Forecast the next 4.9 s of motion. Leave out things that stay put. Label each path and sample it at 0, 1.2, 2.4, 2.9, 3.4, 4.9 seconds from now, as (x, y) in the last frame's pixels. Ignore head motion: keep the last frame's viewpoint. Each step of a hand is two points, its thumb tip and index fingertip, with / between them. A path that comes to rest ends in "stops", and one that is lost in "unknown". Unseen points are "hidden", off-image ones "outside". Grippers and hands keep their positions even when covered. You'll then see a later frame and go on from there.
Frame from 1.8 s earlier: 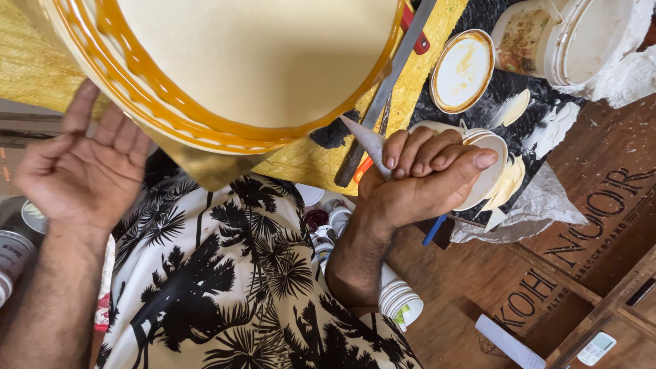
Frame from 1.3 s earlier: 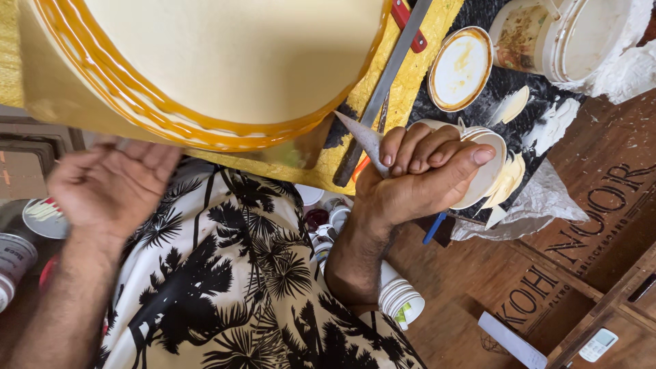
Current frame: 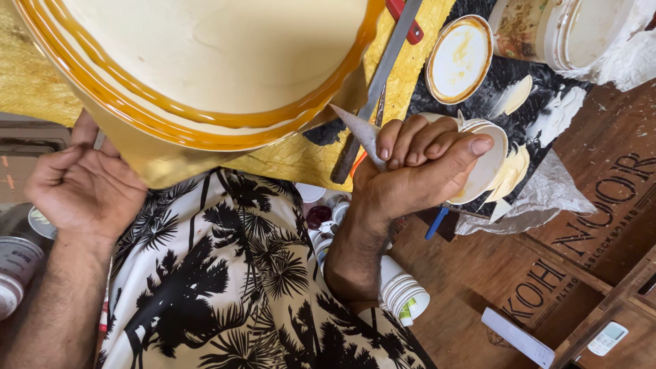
three-tier cake with orange drip on a gold board: (205, 67) (194, 65) (166, 49) (174, 62) (186, 63) (183, 60)
small piping bag: (364, 133) (361, 133) (335, 173) (275, 173) (268, 170) (283, 161)
left hand: (67, 145)/(102, 107) (73, 150)/(98, 132) (93, 190)/(100, 113) (102, 186)/(108, 114) (105, 185)/(112, 111) (78, 181)/(82, 113)
right hand: (491, 150)/(436, 160) (486, 147)/(435, 158) (464, 177)/(411, 194) (403, 207)/(352, 207) (386, 194)/(346, 200) (405, 197)/(359, 202)

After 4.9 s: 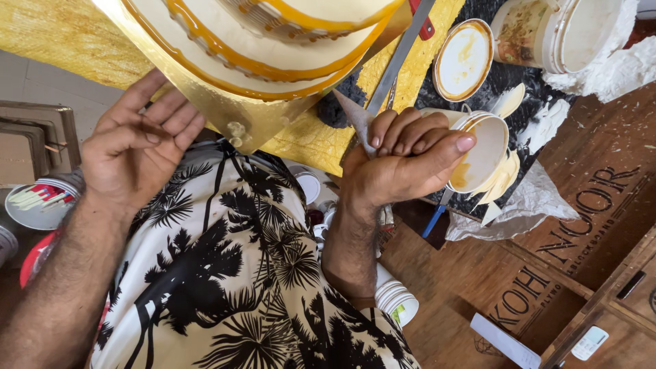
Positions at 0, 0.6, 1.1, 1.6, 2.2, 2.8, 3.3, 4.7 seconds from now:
left hand: (153, 133)/(167, 72) (149, 134)/(167, 70) (150, 140)/(172, 81) (143, 127)/(168, 78) (131, 123)/(156, 91) (134, 122)/(151, 83) (139, 121)/(160, 73) (137, 118)/(157, 66)

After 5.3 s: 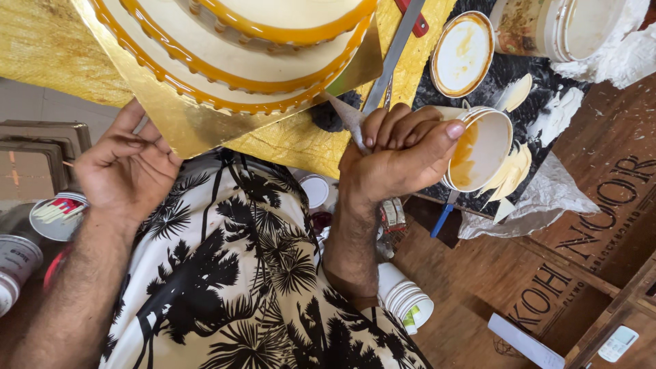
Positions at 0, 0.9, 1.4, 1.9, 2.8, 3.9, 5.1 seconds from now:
three-tier cake with orange drip on a gold board: (234, 43) (232, 43) (229, 42) (228, 46) (228, 49) (243, 53) (240, 56)
small piping bag: (352, 120) (350, 120) (353, 115) (350, 119) (352, 125) (331, 141) (343, 131)
left hand: (129, 142)/(155, 87) (125, 133)/(149, 94) (123, 134)/(145, 93) (121, 135)/(140, 89) (120, 138)/(140, 85) (134, 143)/(155, 87) (128, 139)/(147, 86)
right hand: (462, 130)/(412, 151) (460, 131)/(411, 151) (461, 126)/(412, 147) (458, 129)/(409, 153) (457, 131)/(411, 155) (443, 154)/(398, 172) (453, 141)/(407, 163)

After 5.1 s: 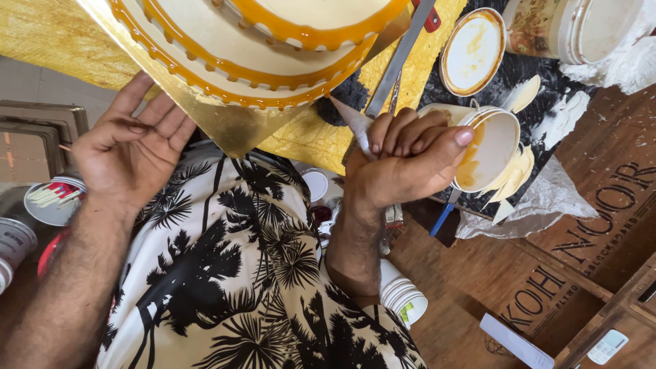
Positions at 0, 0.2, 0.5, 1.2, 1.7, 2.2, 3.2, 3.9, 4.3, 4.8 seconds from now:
three-tier cake with orange drip on a gold board: (251, 41) (248, 40) (250, 41) (242, 42) (239, 42) (230, 45) (229, 47) (229, 46) (223, 46) (222, 44)
left hand: (134, 124)/(155, 69) (132, 124)/(155, 68) (130, 124)/(153, 62) (129, 126)/(153, 86) (124, 126)/(141, 101) (122, 125)/(145, 82) (127, 128)/(144, 75) (122, 124)/(141, 74) (119, 115)/(136, 70) (122, 122)/(138, 74)

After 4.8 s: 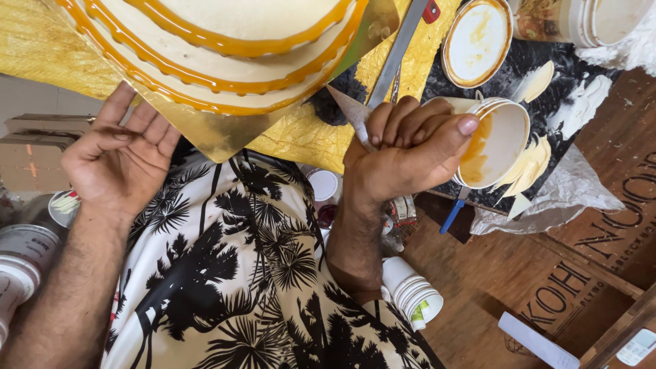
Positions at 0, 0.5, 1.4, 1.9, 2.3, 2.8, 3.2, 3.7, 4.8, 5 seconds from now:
three-tier cake with orange drip on a gold board: (213, 46) (213, 47) (215, 47) (210, 46) (202, 45) (216, 62) (304, 71) (201, 46) outside outside
small piping bag: (355, 113) (355, 110) (354, 111) (355, 106) (376, 116) (505, 163) (513, 183) (504, 151) (459, 165) (453, 168)
left hand: (119, 130)/(132, 82) (117, 132)/(138, 83) (115, 130)/(136, 89) (117, 129)/(140, 109) (105, 130)/(129, 101) (88, 126)/(96, 70) (191, 149)/(211, 98) (136, 143)/(138, 91) outside (50, 111)/(69, 62)
right hand: (475, 125)/(420, 150) (476, 121)/(423, 143) (469, 118)/(421, 141) (474, 114)/(425, 143) (499, 132)/(440, 151) (585, 190)/(592, 165) (577, 207)/(563, 202) (530, 152)/(544, 138) (537, 165)/(497, 175) (532, 166)/(494, 173)

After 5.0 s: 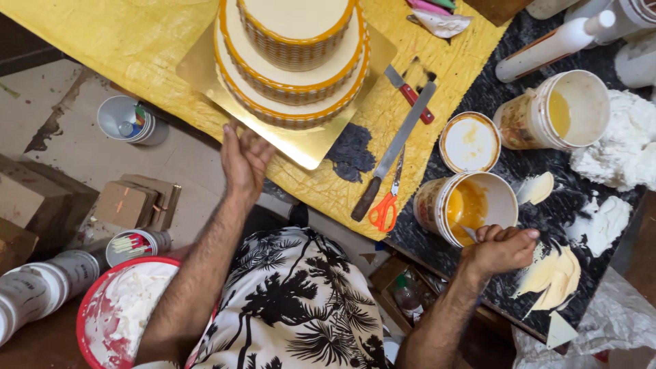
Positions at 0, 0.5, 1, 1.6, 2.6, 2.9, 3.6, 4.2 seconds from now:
three-tier cake with orange drip on a gold board: (290, 62) (290, 57) (284, 55) (297, 53) (299, 60) (299, 60) (283, 88) (303, 89)
small piping bag: (474, 235) (476, 232) (505, 226) (502, 241) (497, 217) (481, 214) (366, 220) (369, 182)
left hand: (224, 127)/(237, 116) (244, 154)/(258, 134) (266, 166)/(271, 138) (268, 169)/(267, 127) (261, 161)/(262, 130) (287, 176)/(289, 152) (330, 167)/(328, 160) (321, 164)/(324, 157)
right hand: (540, 232)/(511, 242) (506, 220)/(506, 233) (494, 215)/(499, 220) (498, 223)/(495, 238) (499, 214)/(491, 209) (484, 217)/(479, 213) (368, 220)/(374, 212) (351, 204)/(374, 187)

